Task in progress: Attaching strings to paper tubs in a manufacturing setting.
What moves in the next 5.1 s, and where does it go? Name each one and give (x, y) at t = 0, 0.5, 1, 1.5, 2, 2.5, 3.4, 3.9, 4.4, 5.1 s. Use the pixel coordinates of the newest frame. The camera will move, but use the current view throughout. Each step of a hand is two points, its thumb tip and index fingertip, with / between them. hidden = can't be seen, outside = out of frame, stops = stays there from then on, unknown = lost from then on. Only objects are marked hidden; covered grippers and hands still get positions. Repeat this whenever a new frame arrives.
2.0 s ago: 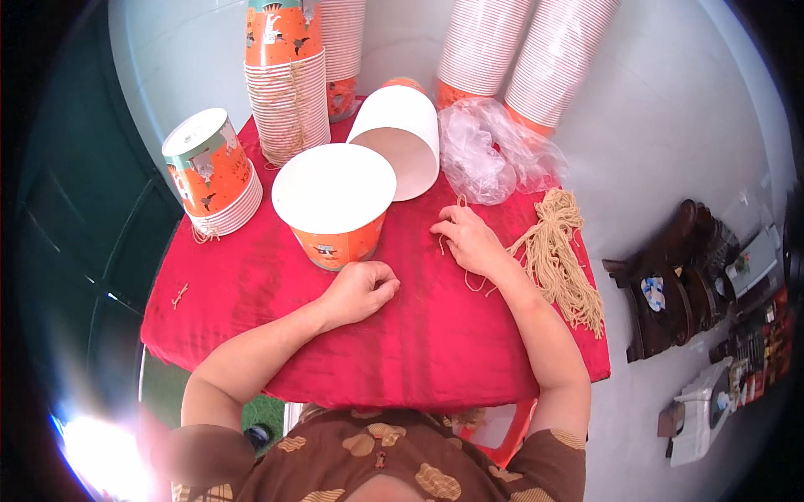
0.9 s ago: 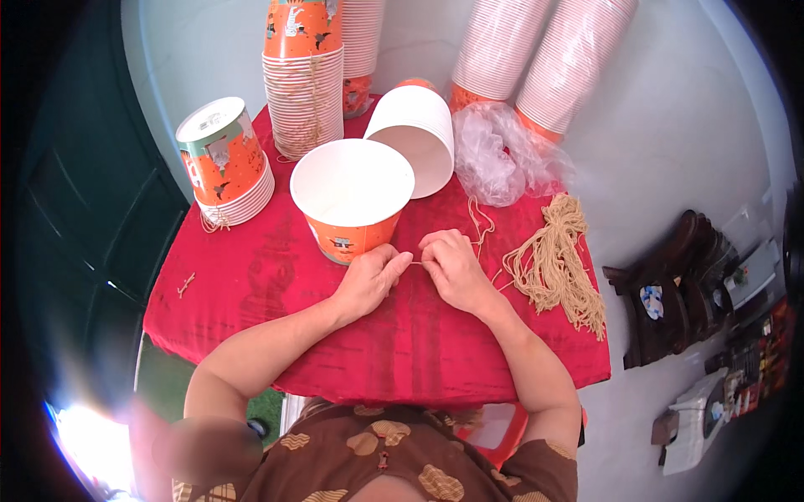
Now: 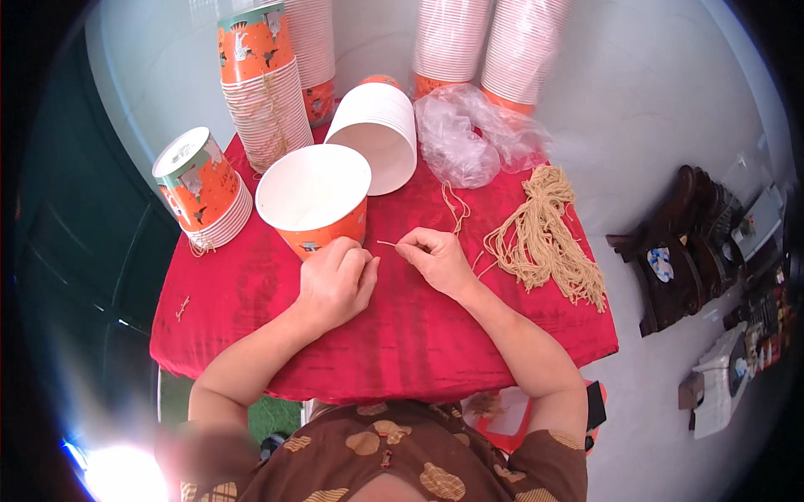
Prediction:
orange printed paper tub: (315, 203) (322, 205) (336, 216) (338, 222) (341, 225) (347, 201) (358, 208) (343, 217) (337, 231) (345, 227)
left hand: (370, 262)/(365, 256) (335, 223)/(333, 219) (307, 245)/(309, 245) (311, 259)/(315, 257) (316, 266)/(323, 265) (325, 272)/(334, 267) (370, 274)/(379, 244) (368, 269)/(370, 264) (376, 269)/(371, 271) (387, 263)/(382, 273)
right hand: (400, 248)/(401, 251) (426, 225)/(428, 229) (411, 244)/(420, 249) (409, 246)/(414, 253) (404, 249)/(417, 256) (405, 242)/(410, 246) (400, 247)/(401, 263) (393, 259)/(397, 276) (402, 253)/(411, 253) (399, 260)/(410, 271)

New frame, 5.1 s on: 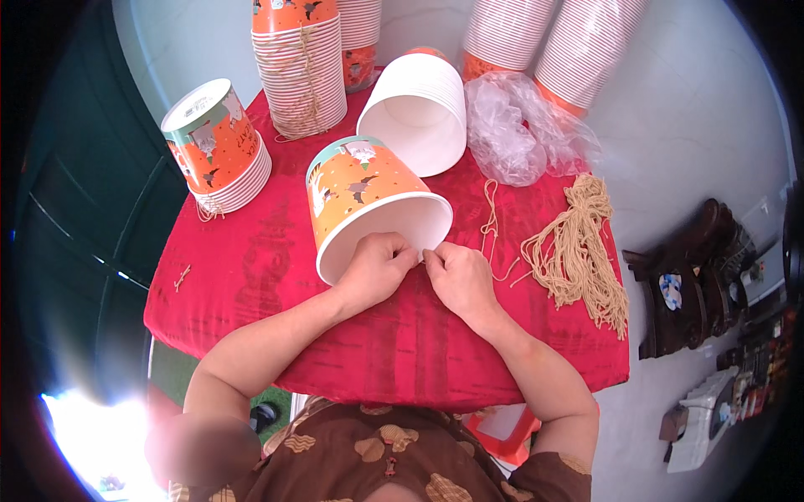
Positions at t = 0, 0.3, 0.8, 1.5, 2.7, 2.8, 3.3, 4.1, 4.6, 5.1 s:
tan twine string: (490, 228) (490, 229) (487, 239) (503, 255) (438, 317) (439, 315) (438, 315) (436, 321) stops
right hand: (427, 252)/(437, 265) (431, 265)/(430, 268) (502, 217)/(497, 225) (443, 265)/(444, 260) (427, 256)/(422, 228) (427, 255)/(420, 228) (429, 259)/(422, 237) (422, 264)/(424, 259) (420, 273)/(422, 270) (419, 268)/(422, 267)

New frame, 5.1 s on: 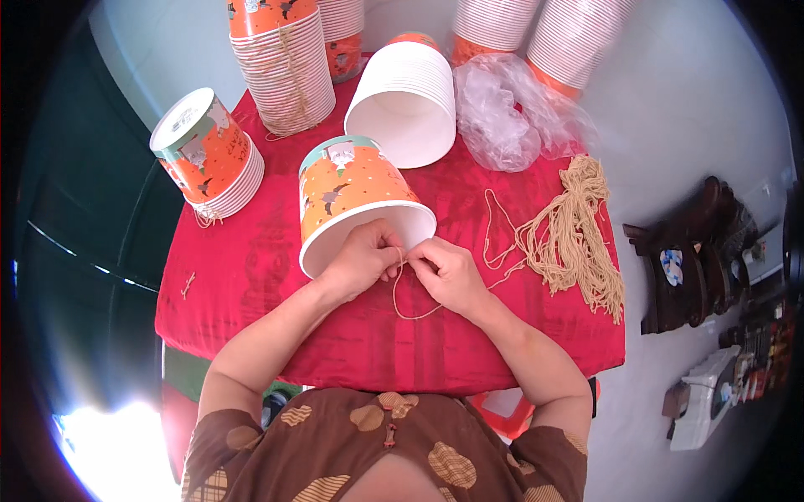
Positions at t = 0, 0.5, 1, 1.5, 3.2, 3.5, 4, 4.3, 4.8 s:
right hand: (414, 260)/(417, 259) (415, 266)/(418, 262) (416, 263)/(414, 256) (418, 250)/(410, 239) (417, 252)/(408, 234) (417, 252)/(408, 234) (416, 254)/(407, 236) (414, 254)/(407, 241) (411, 260)/(415, 256)

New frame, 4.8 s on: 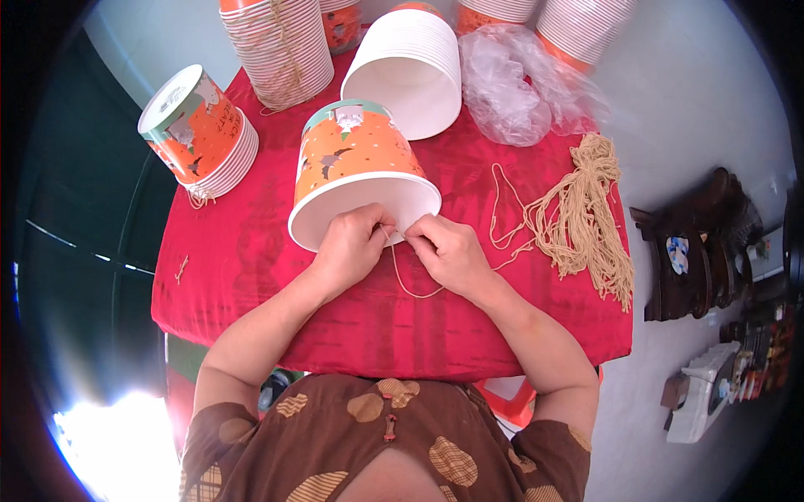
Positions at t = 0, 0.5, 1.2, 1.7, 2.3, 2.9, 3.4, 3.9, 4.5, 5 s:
tan twine string: (432, 294) (427, 296) (415, 291) (427, 294) (430, 294) (430, 292) (431, 293) (426, 294) stops
left hand: (387, 229)/(386, 228) (387, 224)/(384, 226) (383, 221)/(380, 220) (398, 236)/(394, 240) (399, 228)/(392, 234) (396, 240)/(396, 233) (403, 238)/(399, 232) (403, 227)/(398, 233) stops
right hand: (412, 238)/(416, 234) (416, 249)/(417, 246) (417, 261)/(420, 260) (422, 246)/(424, 244) (425, 240)/(425, 240) (424, 242)/(425, 238) (422, 239)/(421, 234) (416, 242)/(430, 234) (433, 237)/(435, 229) (418, 237)/(427, 225)

